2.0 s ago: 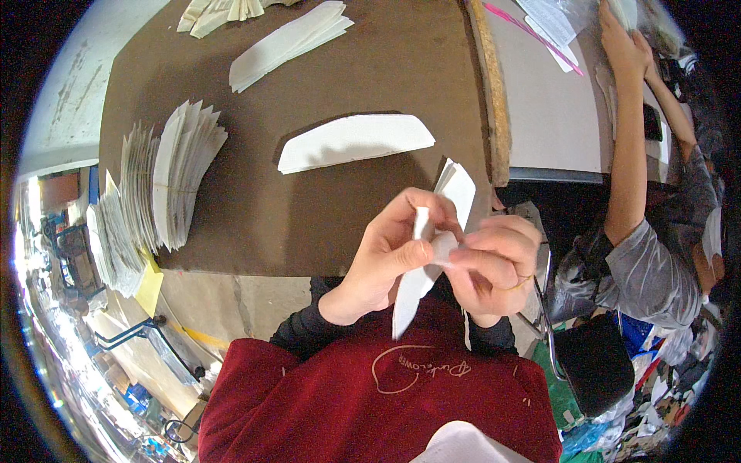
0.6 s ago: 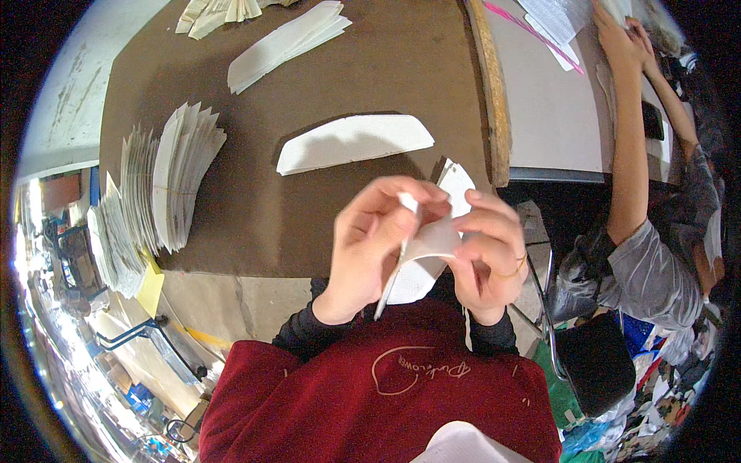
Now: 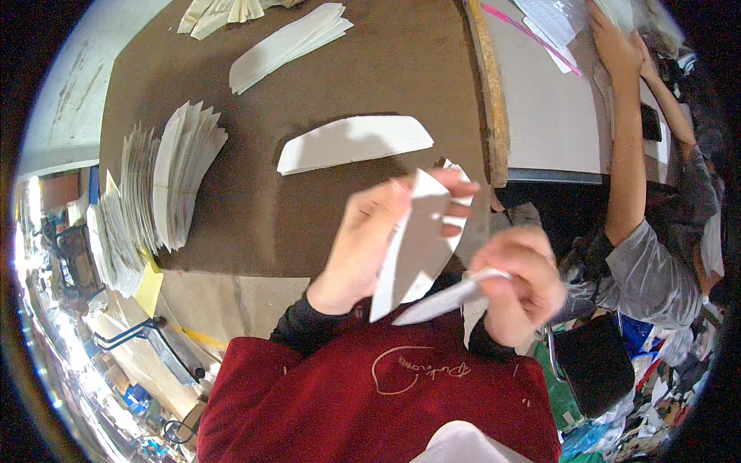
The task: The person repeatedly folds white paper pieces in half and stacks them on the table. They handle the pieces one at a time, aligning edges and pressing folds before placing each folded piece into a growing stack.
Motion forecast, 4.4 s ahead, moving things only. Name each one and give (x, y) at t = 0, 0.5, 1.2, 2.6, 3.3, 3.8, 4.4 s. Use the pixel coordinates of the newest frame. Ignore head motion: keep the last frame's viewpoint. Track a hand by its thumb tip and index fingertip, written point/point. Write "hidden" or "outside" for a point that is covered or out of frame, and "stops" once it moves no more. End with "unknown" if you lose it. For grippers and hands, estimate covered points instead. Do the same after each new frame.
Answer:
small stack of white paper pieces: (456, 214) (456, 214) (451, 234) (428, 234) (423, 225) (420, 221) (351, 136)
white paper piece: (412, 243) (428, 272) hidden hidden hidden hidden hidden
left hand: (393, 179)/(452, 177) (429, 217)/(469, 211) (471, 216)/(452, 136) (387, 232)/(402, 194) (402, 242)/(406, 206) (373, 235)/(391, 211) (323, 162)/(309, 125)
right hand: (467, 282)/(481, 260) (446, 237)/(458, 214) (443, 264)/(474, 225) (439, 246)/(465, 187) (423, 256)/(451, 212) (461, 230)/(454, 201) (416, 132)/(410, 105)

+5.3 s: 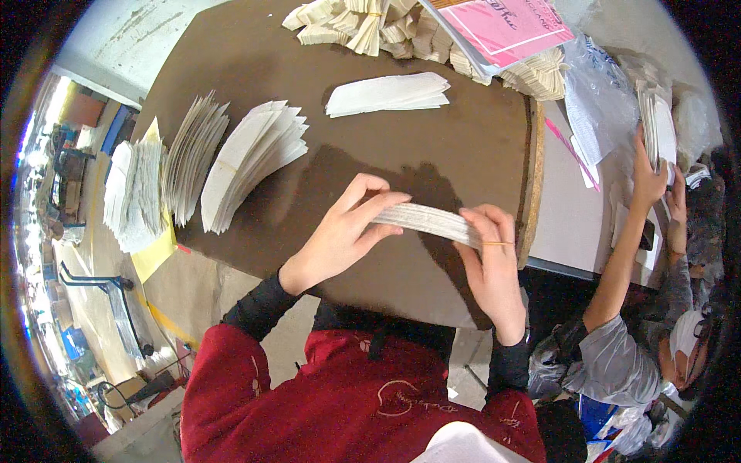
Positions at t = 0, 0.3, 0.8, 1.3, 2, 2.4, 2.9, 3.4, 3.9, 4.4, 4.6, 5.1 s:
neat stack of white paper pieces: (426, 221) (433, 211) (459, 160) stops
fanned bunch of white paper pieces: (388, 93) (388, 93) (388, 93) (367, 96) (466, 271) (464, 241) (369, 216) (419, 232) (368, 213) (428, 231) (382, 199) (453, 266)
left hand: (394, 232)/(404, 193) (400, 214)/(413, 172) (394, 99)/(381, 67) (342, 122)/(329, 92) (436, 230)/(473, 249) (457, 240)/(469, 235) (343, 191)/(378, 178) (400, 221)/(427, 213) (336, 192)/(381, 189) (432, 207)/(457, 188) (371, 171)/(405, 163) (454, 242)/(479, 226)
right hand: (460, 243)/(462, 211) (465, 233)/(470, 198) (513, 172)/(542, 151) (524, 246)/(540, 232) (479, 268)/(517, 238) (492, 264)/(501, 264) (477, 250)/(490, 232) (483, 266)/(492, 256) (488, 239)/(497, 225) (495, 239)/(504, 226) (497, 238)/(503, 225) (483, 245)/(494, 224)

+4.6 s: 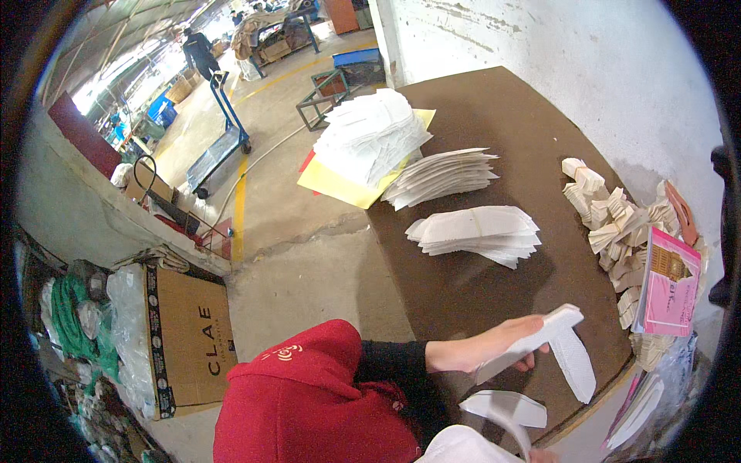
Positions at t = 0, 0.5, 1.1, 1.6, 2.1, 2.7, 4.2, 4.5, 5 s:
fanned bunch of white paper pieces: (530, 341) (516, 413) (511, 406) (529, 326) (516, 313) (531, 400) (523, 386) (540, 336) (504, 375)
left hand: (541, 320)/(552, 332) (536, 400)/(547, 404) (524, 398)/(523, 399) (527, 304)/(540, 322) (513, 288)/(529, 305) (531, 396)/(538, 395) (533, 386)/(557, 381) (523, 331)/(546, 331) (493, 363)/(508, 373)
right hand: (554, 417)/(564, 413) (539, 416)/(557, 409) (529, 415)/(545, 427) (528, 447)/(538, 445) (529, 413)/(539, 411) (539, 412)/(575, 409) (563, 401)/(575, 404) (545, 399)/(557, 404) (515, 406)/(536, 405)

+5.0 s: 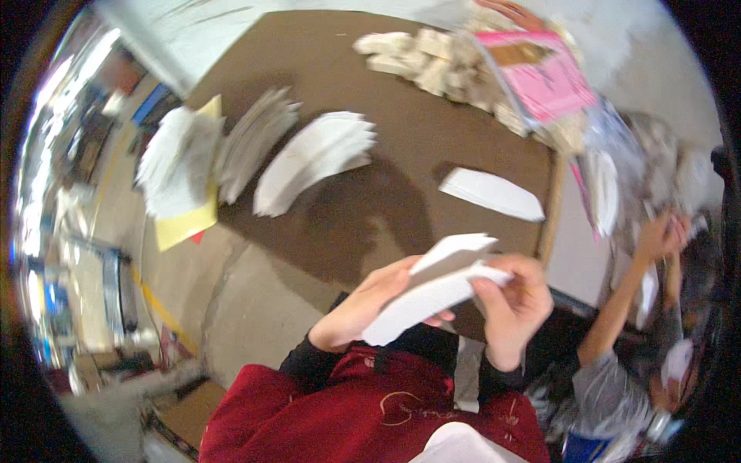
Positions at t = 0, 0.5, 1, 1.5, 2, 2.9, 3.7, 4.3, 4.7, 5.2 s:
fanned bunch of white paper pieces: (434, 264) (451, 288) (465, 270) (485, 267) (361, 196) (435, 240) (445, 226) (363, 208) (387, 226) (456, 277)
left hand: (404, 266)/(440, 259) (440, 276)/(465, 280) (454, 269)/(467, 264) (455, 287)/(461, 264) (329, 189)/(358, 169) (429, 223)/(436, 253) (448, 217)/(453, 219) (326, 183)/(381, 182) (355, 200)/(405, 204) (454, 270)/(471, 282)
right hand: (471, 282)/(490, 266) (478, 274)/(500, 256) (487, 280)/(511, 267) (469, 314)/(474, 281) (525, 320)/(520, 308) (510, 252)/(508, 234) (509, 252)/(504, 232) (515, 282)/(510, 269) (492, 272)/(490, 257) (482, 271)/(505, 239)

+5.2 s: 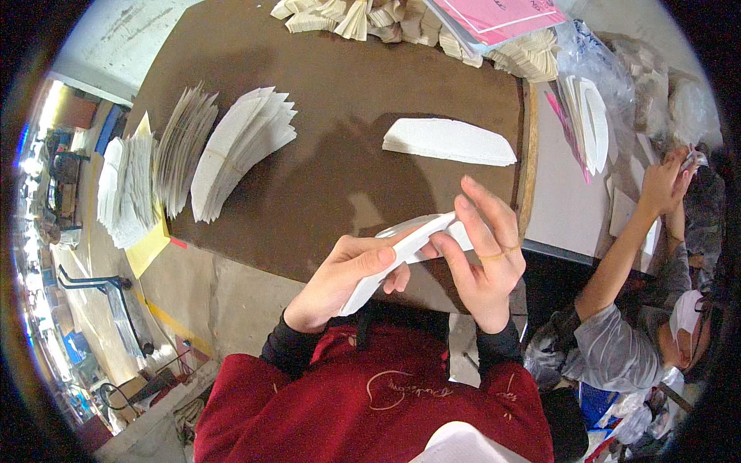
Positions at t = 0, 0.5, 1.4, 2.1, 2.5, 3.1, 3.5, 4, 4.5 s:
fanned bunch of white paper pieces: (399, 255) (403, 253) (357, 216) (412, 274) (411, 267) (354, 218) (416, 247) (431, 280) (411, 273)
left hand: (388, 252)/(425, 254) (389, 230)/(429, 248) (333, 201)/(379, 193) (414, 260)/(441, 263) (427, 239)/(456, 221) (320, 184)/(365, 173) (393, 230)/(432, 233) (426, 251)/(453, 263) (413, 238)/(441, 231)
right hand: (437, 239)/(453, 201) (438, 229)/(463, 196) (489, 367)/(496, 363) (461, 248)/(473, 224) (499, 233)/(503, 229) (525, 364)/(527, 355) (509, 308)/(519, 290) (462, 255)/(479, 221) (447, 265)/(464, 256)

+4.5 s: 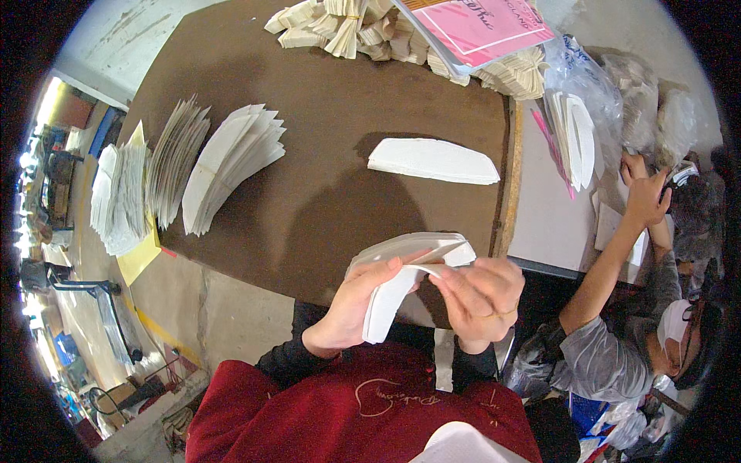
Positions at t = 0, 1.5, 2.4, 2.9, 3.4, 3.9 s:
fanned bunch of white paper pieces: (394, 289) (429, 251) (411, 266) (430, 254) (434, 248) (451, 248)
left hand: (395, 256)/(424, 249) (385, 271)/(406, 236) (379, 288)/(386, 245) (409, 268)/(404, 221) (419, 261)/(416, 240) (419, 266)/(435, 235)
right hand: (429, 282)/(444, 274) (476, 255)/(483, 247) (444, 278)/(444, 246) (454, 268)/(460, 243) (453, 258)/(457, 238) (460, 258)/(468, 230)

